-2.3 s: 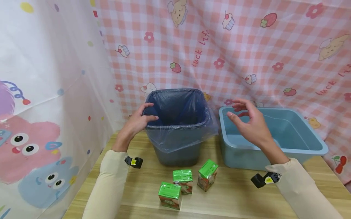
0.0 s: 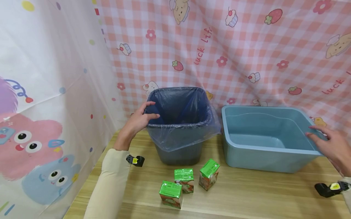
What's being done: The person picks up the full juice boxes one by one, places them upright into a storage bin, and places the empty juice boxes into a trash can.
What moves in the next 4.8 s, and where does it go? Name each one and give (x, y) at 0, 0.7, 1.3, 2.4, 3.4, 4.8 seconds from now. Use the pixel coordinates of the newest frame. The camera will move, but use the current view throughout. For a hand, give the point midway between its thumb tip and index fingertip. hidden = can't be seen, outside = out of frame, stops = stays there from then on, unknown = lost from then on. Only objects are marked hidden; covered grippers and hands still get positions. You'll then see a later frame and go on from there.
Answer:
left hand: (157, 108) (156, 107) (156, 104) (140, 107) (189, 139) (215, 168)

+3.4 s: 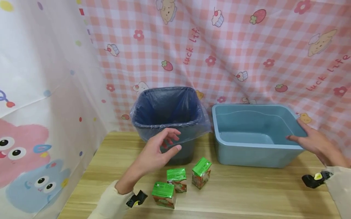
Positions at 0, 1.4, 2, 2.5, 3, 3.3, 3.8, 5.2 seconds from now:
green and brown juice box: (201, 173) (201, 173) (203, 175) (204, 175) (207, 168) (211, 164) (221, 156) (241, 125)
left hand: (179, 139) (207, 167) (205, 170) (205, 170) (209, 162) (214, 157) (224, 145) (240, 117)

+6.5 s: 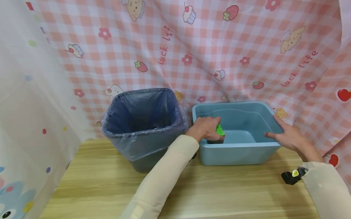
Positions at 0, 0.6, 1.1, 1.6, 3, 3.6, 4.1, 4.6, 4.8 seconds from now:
green and brown juice box: (218, 134) (217, 137) (217, 139) (216, 141) hidden hidden (208, 143) stops
left hand: (218, 131) (216, 132) (216, 134) (215, 135) (216, 134) (219, 131) (219, 123) stops

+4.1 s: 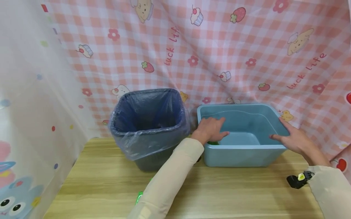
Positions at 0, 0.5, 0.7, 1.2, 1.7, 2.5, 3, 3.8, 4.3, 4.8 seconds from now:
left hand: (224, 124) (225, 123) (224, 123) (224, 123) (225, 124) (224, 125) (222, 127) (209, 142) (191, 156) (177, 167)

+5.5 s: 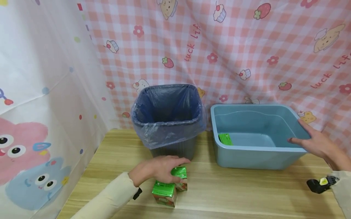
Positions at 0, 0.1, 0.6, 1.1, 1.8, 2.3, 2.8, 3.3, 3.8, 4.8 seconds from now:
green and brown juice box: (180, 178) (180, 178) (181, 178) (182, 176) (184, 175) (187, 173) (194, 168) (204, 164) (217, 150) (232, 121)
left hand: (186, 168) (186, 169) (185, 171) (185, 171) (186, 172) (189, 168) (196, 161) (204, 155) (213, 138) (229, 111)

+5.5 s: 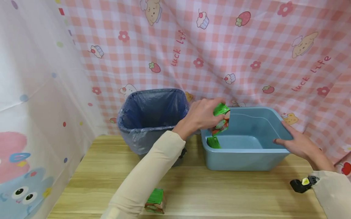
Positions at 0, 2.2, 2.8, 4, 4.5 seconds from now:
green and brown juice box: (221, 119) (232, 136) (229, 138) (228, 141) (227, 140)
left hand: (222, 109) (234, 128) (231, 132) (227, 137) (227, 135)

